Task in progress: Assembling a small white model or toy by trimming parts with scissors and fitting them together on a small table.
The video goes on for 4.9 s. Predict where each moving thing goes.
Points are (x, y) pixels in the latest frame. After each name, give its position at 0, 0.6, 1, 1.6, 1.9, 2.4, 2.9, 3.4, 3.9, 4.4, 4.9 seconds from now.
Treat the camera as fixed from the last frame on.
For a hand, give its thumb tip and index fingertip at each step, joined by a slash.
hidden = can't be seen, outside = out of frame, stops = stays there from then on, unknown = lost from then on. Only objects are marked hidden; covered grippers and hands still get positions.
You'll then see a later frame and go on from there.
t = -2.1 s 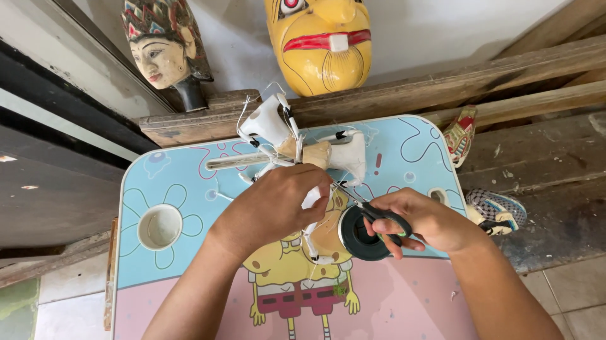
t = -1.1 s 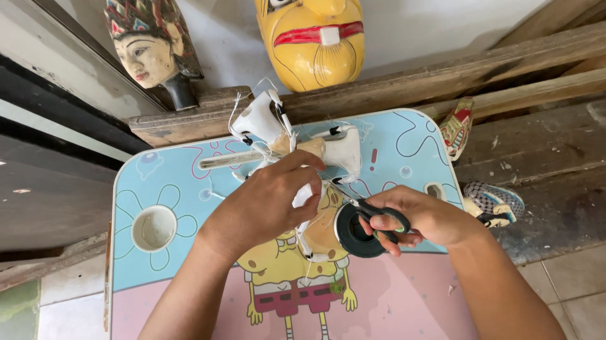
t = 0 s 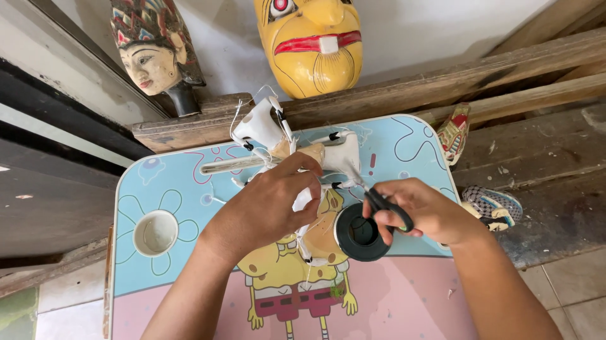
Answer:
black and green scissors: (376, 198) (384, 174) (380, 181) (366, 184) stops
white wooden puppet torso with jointed arms: (304, 199) (302, 200) (303, 202) (307, 201) (312, 204) (315, 205) (315, 204) (313, 203) (313, 206) (313, 205) (305, 205)
left hand: (315, 204)/(315, 201) (316, 206)/(316, 202) (316, 204)/(314, 203) (318, 206)/(317, 201) (323, 211)/(321, 206) (324, 208)/(323, 206) (325, 206)/(325, 202) (326, 205)/(324, 196) (326, 215)/(325, 207) (276, 199)/(282, 188) (295, 250)/(280, 222)
right hand: (374, 218)/(368, 220) (389, 190)/(402, 182) (390, 195)/(391, 192) (366, 191)/(363, 178) (342, 207)/(338, 196) (335, 208)/(339, 205) (338, 206)/(342, 205) (334, 212)/(330, 181) (333, 215)/(328, 197) (329, 214)/(327, 194) (306, 211)/(301, 200)

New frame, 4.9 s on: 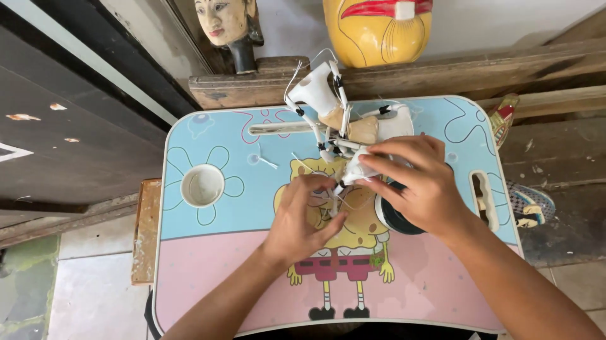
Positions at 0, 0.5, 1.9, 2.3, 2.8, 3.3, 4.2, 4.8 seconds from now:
black and green scissors: (433, 150) (433, 150) (433, 150) (427, 165) (432, 169) (429, 167) (435, 190) (370, 213)
white wooden puppet torso with jointed arms: (363, 168) (349, 165) (352, 162) (352, 162) (353, 164) (352, 162) (357, 159) (350, 161)
left hand: (345, 212)/(333, 183) (335, 196)/(316, 170) (304, 200)/(313, 177) (310, 194)/(315, 180) (313, 194)/(318, 180) (317, 194)/(318, 184) (309, 197)/(311, 197) (317, 194)/(308, 192)
right hand: (364, 173)/(364, 161) (342, 175)/(339, 160) (453, 168)/(458, 167) (448, 182)/(446, 173) (454, 187)/(456, 173) (439, 179)/(442, 163) (451, 216)/(442, 187) (389, 240)/(378, 224)

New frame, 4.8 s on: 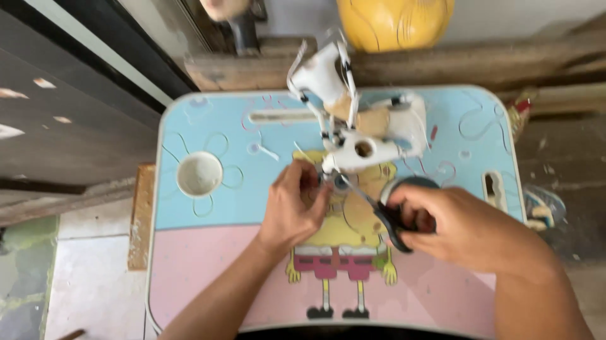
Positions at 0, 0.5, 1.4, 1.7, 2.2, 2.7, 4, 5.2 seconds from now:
black and green scissors: (383, 212) (381, 211) (380, 214) (367, 221) (351, 226) stops
right hand: (400, 239)/(388, 221) (401, 238)/(389, 222) (403, 237)/(392, 214) (371, 243)/(377, 212) (343, 225)/(354, 218) (337, 202)/(318, 194) (344, 189)/(340, 191) (343, 190)/(338, 193)

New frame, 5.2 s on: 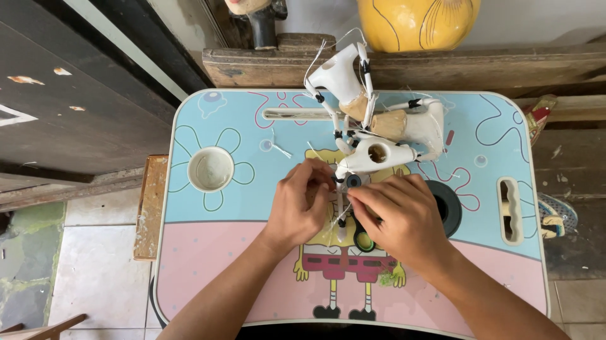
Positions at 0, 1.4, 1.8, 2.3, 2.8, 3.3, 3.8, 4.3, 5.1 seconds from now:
black and green scissors: (363, 235) (363, 235) (374, 219) (398, 243) (373, 249) (397, 226) (394, 226) (389, 220) (384, 215)
white wooden puppet torso with jointed arms: (376, 156) (390, 155) (398, 173) (395, 182) (382, 195) (377, 191) stops
left hand: (326, 188)/(332, 178) (346, 194)/(344, 183) (341, 191)/(343, 175) (336, 197)/(342, 195) (326, 204)/(334, 200) (333, 199)/(332, 199) stops
right hand: (354, 193)/(350, 196) (369, 232)/(371, 223) (376, 223)/(374, 199) (403, 261)/(380, 219) (379, 264)/(361, 269) (397, 247)/(386, 244) (398, 230)/(375, 247) (393, 219)/(367, 243) (383, 209)/(371, 236)

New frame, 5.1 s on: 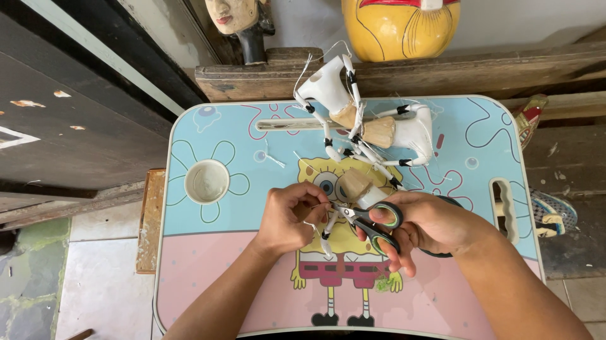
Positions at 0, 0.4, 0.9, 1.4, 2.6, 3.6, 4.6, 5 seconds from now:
black and green scissors: (365, 221) (364, 221) (377, 221) (371, 217) (363, 216) (359, 215) (390, 200) (458, 164)
left hand: (326, 206)/(324, 207) (327, 206)/(328, 208) (313, 200)/(316, 203) (316, 197)/(317, 201) (322, 200)/(323, 204) (319, 197)/(322, 203) (293, 194)/(296, 203) (287, 210)/(304, 178)
right hand: (373, 214)/(363, 241) (371, 218)/(372, 240) (393, 223)/(367, 249) (382, 211)/(359, 249) (369, 211)/(360, 235) (368, 206)/(357, 235) (408, 199)/(379, 223) (456, 177)/(456, 147)

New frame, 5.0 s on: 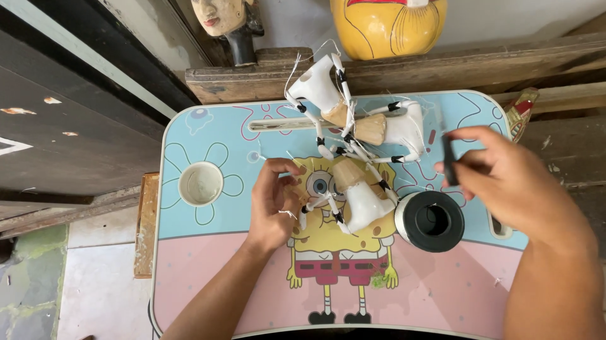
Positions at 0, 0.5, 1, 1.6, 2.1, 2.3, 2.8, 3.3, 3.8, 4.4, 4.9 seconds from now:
white wooden puppet torso with jointed arms: (361, 197) (361, 197) (357, 198) (351, 191) (350, 192) (349, 192) (357, 196) (361, 197) (363, 204) (357, 202) (351, 196)
left hand: (280, 209)/(297, 177) (294, 192)/(303, 180) (309, 192)/(315, 186) (318, 197)/(320, 193) (318, 199)/(319, 196) (316, 196)/(321, 196) (299, 203)/(317, 187) (293, 209)/(316, 188) (299, 205)/(307, 188) (350, 261)/(345, 185) (343, 219)/(337, 179)
right hand: (447, 172)/(447, 142) (463, 174)/(464, 170) (353, 196)/(353, 189) (334, 196)/(329, 195) (334, 195)/(331, 193) (335, 194)/(335, 198) (354, 197)/(353, 175) (381, 235)/(368, 193) (383, 223)/(365, 196) (371, 198)/(365, 184) (358, 215)/(357, 170)

